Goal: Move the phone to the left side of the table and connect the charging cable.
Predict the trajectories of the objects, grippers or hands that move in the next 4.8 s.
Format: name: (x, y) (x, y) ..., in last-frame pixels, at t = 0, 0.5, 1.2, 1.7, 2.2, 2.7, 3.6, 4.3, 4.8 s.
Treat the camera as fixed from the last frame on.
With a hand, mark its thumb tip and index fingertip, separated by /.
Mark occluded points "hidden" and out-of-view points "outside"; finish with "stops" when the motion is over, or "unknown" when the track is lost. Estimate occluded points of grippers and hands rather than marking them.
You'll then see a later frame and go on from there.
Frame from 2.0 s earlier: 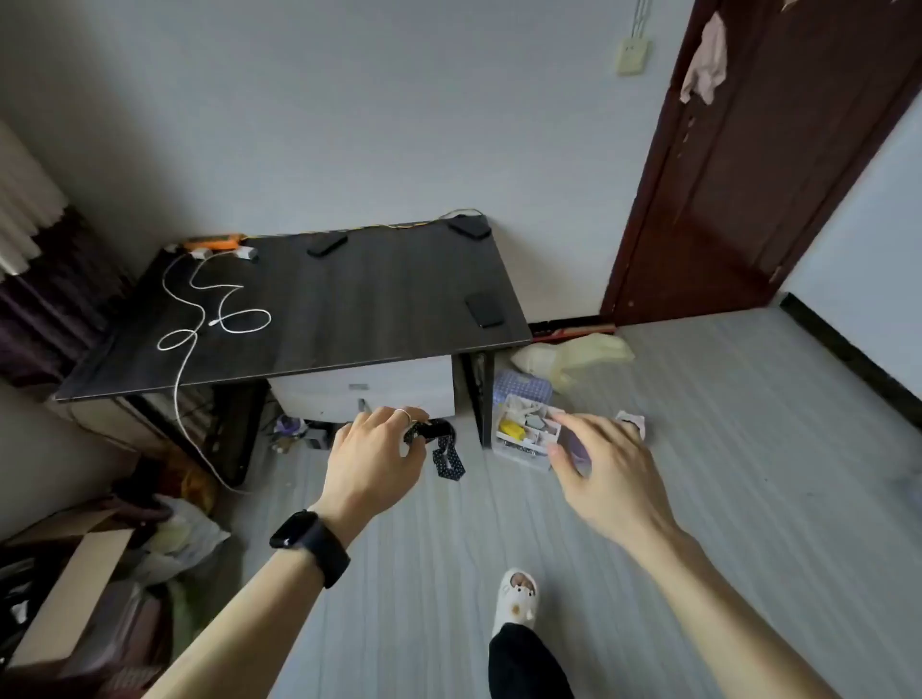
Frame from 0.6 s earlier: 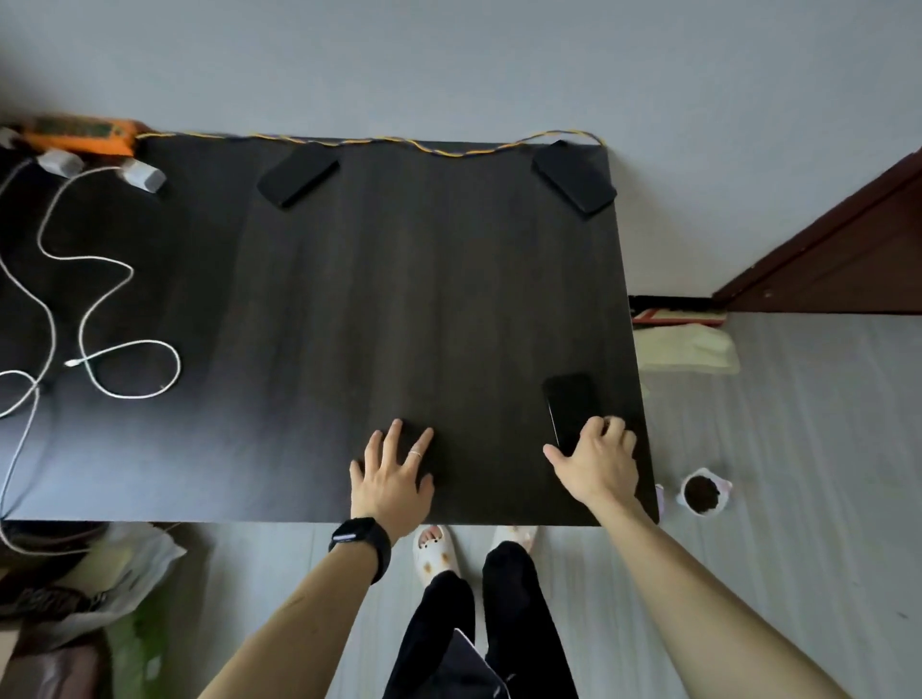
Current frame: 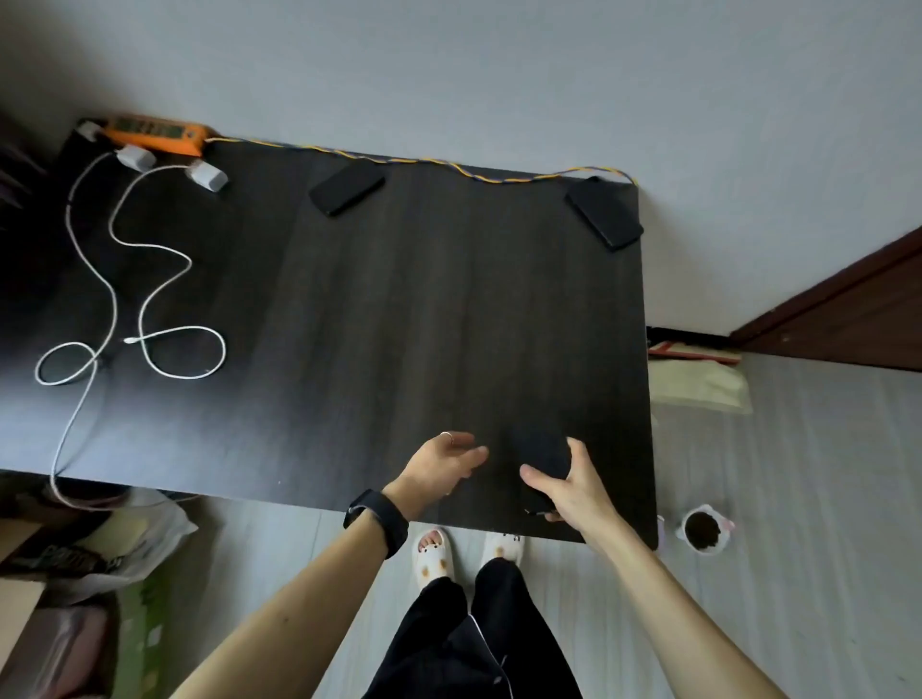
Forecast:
black smartphone: (543, 468) (363, 439) (3, 495) (19, 434) (44, 420) (64, 405) stops
black charging cable: hidden outside outside outside outside outside hidden (104, 202) (103, 207)
left hand: (485, 449)/(474, 442) (318, 479)/(302, 470) outside outside outside outside outside/(4, 241) (75, 214)/(93, 203) (96, 192)/(109, 192)
right hand: (522, 467)/(555, 435) (384, 425)/(385, 410) outside/(7, 443) (30, 436)/(17, 384) (155, 392)/(165, 349) (48, 434)/(70, 391) (44, 287)/(72, 278) (82, 168)/(95, 179) (96, 115)/(118, 129)

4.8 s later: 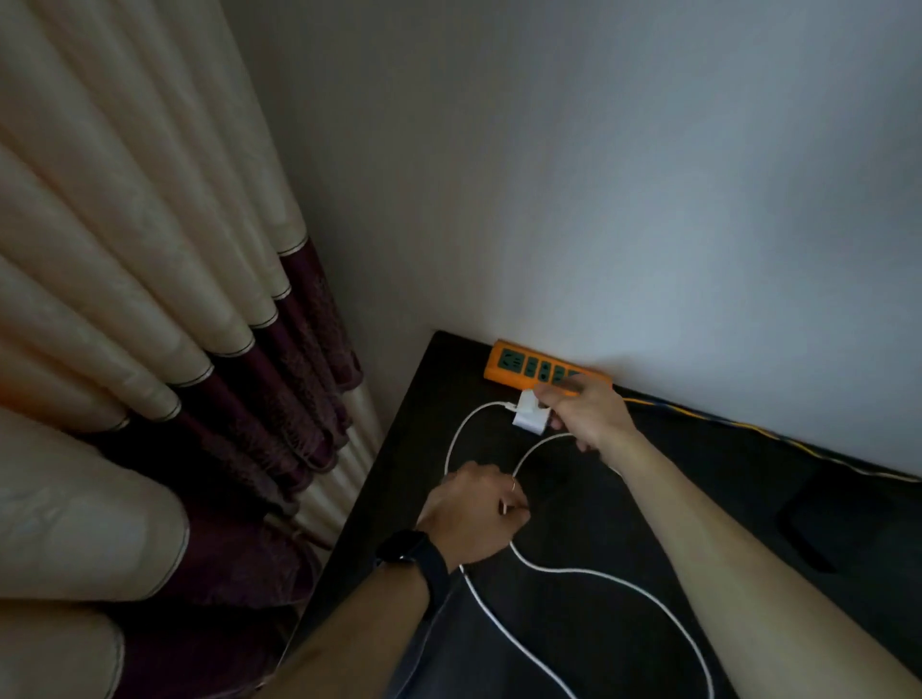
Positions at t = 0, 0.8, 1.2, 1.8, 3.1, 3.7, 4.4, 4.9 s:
small white charger plug: hidden hidden (534, 362) (513, 359) stops
black charging cable: (507, 507) (555, 567) (523, 564) (487, 563) outside outside outside outside
left hand: (527, 503)/(527, 491) (504, 466)/(491, 418) (505, 467)/(491, 418) (503, 466)/(489, 418) (419, 597)/(427, 559) outside outside outside
right hand: (538, 380)/(546, 391) (523, 421)/(522, 389) (530, 370)/(538, 344) (516, 363)/(523, 342) (504, 453)/(527, 406) outside outside outside

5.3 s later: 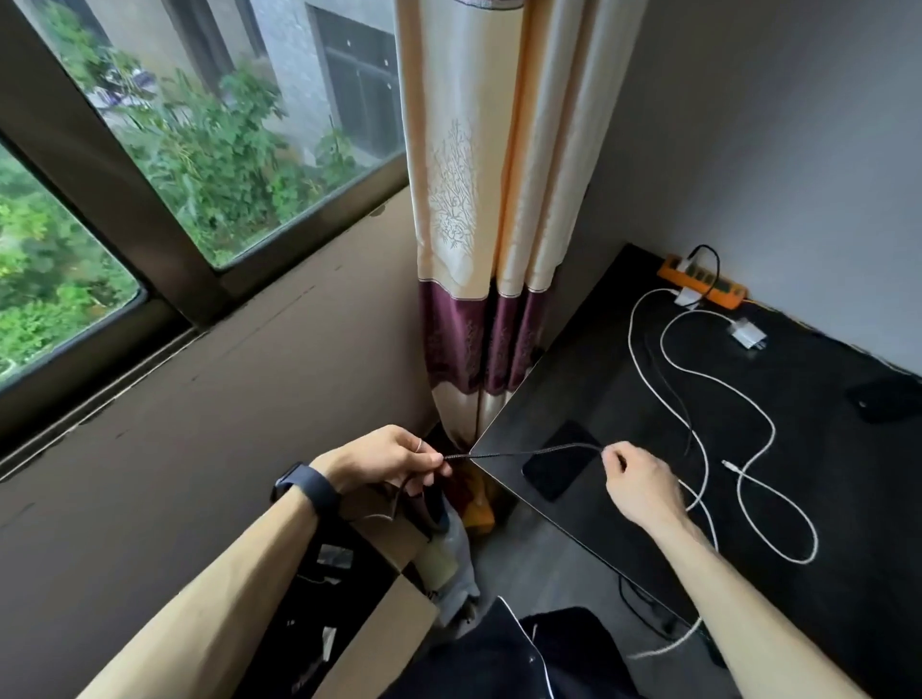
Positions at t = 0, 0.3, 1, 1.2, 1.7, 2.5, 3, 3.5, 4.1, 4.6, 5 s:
black charging cable: (521, 453) (512, 473) (576, 579) (599, 554) (614, 635) (500, 621) (353, 642) (401, 644) (477, 586) (501, 656) (513, 571)
left hand: (444, 458)/(448, 475) (500, 464)/(488, 484) (563, 581)/(557, 604) (524, 602)/(518, 622) (609, 629)/(596, 649) (422, 652)/(417, 668) (316, 693)/outside (388, 630)/(376, 648) (432, 486)/(451, 499) (466, 432)/(484, 443) (528, 559)/(523, 562)
right hand: (609, 454)/(607, 452) (533, 484)/(528, 495) (605, 588)/(587, 585) (700, 549)/(671, 553) (611, 633)/(619, 645) (549, 552)/(533, 514) (377, 610)/(350, 570) (403, 650)/(422, 673) (502, 626)/(518, 652) (531, 649)/(524, 629) (553, 528)/(543, 512)

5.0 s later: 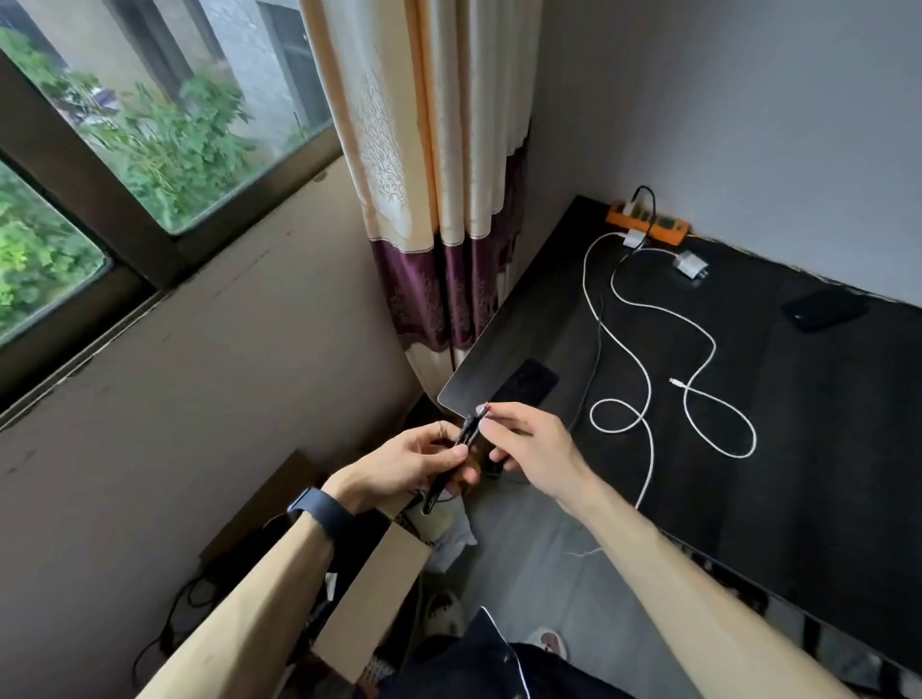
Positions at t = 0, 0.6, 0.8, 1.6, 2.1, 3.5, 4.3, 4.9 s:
black smartphone: (524, 389) (524, 389) (524, 389) (525, 395) (524, 398) (561, 347) (563, 361) (523, 367)
black charging cable: (454, 461) (486, 532) (507, 541) (543, 472) (553, 468) (568, 491) (555, 511) (533, 475)
left hand: (466, 450)/(463, 454) (492, 471)/(493, 484) (449, 489)/(437, 504) (514, 423)/(510, 371) (485, 417)/(518, 352) (557, 354)/(566, 352) (558, 365)/(557, 344) (514, 370)/(506, 307)
right hand: (485, 421)/(478, 412) (506, 455)/(507, 471) (528, 476)/(524, 485) (573, 435)/(559, 441) (557, 405)/(573, 436) (611, 383)/(614, 377) (596, 402)/(599, 405) (522, 417)/(526, 435)

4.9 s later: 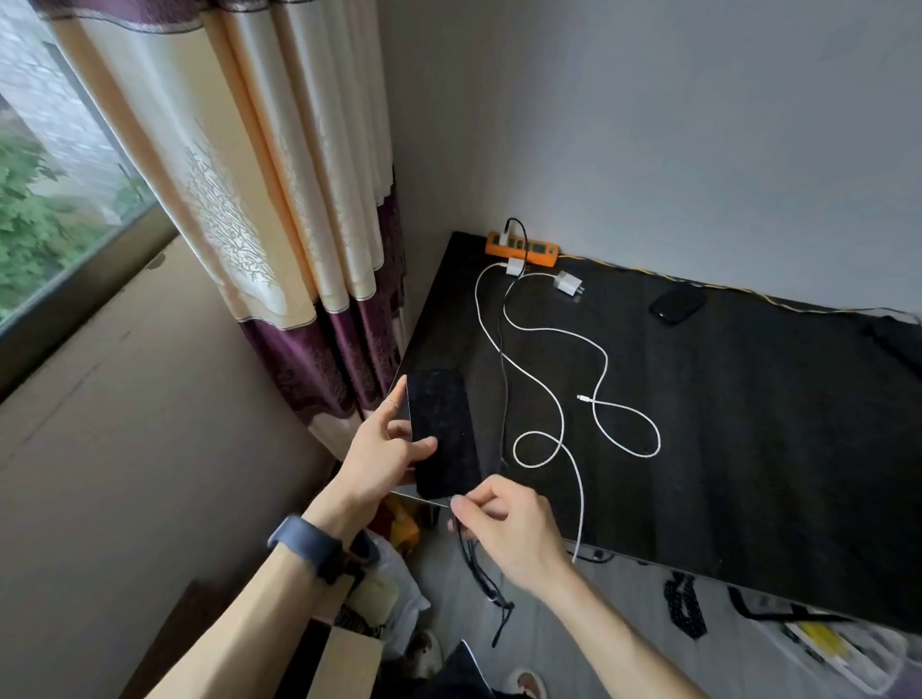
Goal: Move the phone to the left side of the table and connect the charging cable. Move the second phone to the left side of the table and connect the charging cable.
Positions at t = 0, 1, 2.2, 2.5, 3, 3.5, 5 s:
black smartphone: (442, 432) (418, 436) stops
black smartphone: (677, 304) (677, 304) (677, 304) (677, 304) (677, 304) (677, 304) (675, 409)
black charging cable: (484, 576) (443, 481) (478, 419) stops
left hand: (435, 443)/(411, 376) (409, 434)/(399, 396) (435, 458)/(414, 417) (418, 474)/(408, 431) (572, 427)/(571, 394) (676, 361)/(665, 337) (687, 429)/(673, 401)
right hand: (456, 499)/(464, 516) (443, 487)/(447, 477) (445, 502)/(451, 458) (464, 492)/(472, 458) (653, 456)/(659, 430) (723, 395)/(730, 382) (698, 390)/(697, 395)

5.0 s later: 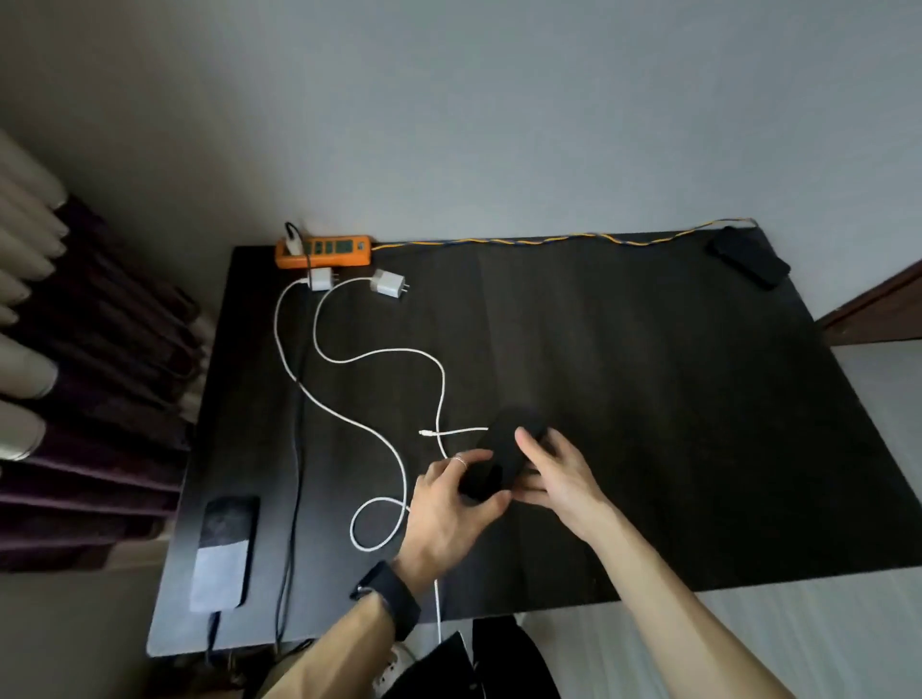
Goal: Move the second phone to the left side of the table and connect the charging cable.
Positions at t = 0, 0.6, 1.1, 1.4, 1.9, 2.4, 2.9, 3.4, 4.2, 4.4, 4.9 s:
black smartphone: (503, 455) (395, 579) (326, 587) (335, 558) (337, 548) (324, 539) (333, 541) (327, 559) stops
white charger with white cable: (321, 280) (321, 280) (321, 280) (321, 280) (321, 280) (321, 280) (321, 280) (321, 280) (383, 379) (404, 403) (374, 412)
left hand: (508, 498)/(492, 456) (332, 606)/(341, 596) (291, 636)/(287, 614) (319, 605)/(293, 578) (350, 582)/(287, 568) (340, 569)/(277, 557) (333, 530)/(297, 517) (335, 419)/(323, 417) (399, 417)/(404, 423) (393, 452)/(398, 459) (346, 395)/(355, 407)
right hand: (519, 433)/(523, 431) (390, 578)/(402, 552) (390, 586)/(382, 532) (410, 579)/(396, 528) (457, 577)/(456, 528) (432, 589)/(426, 539) (422, 520)/(420, 495) (373, 445)/(380, 423) (409, 388)/(395, 409) (391, 400)/(387, 405) (405, 419)/(384, 424)

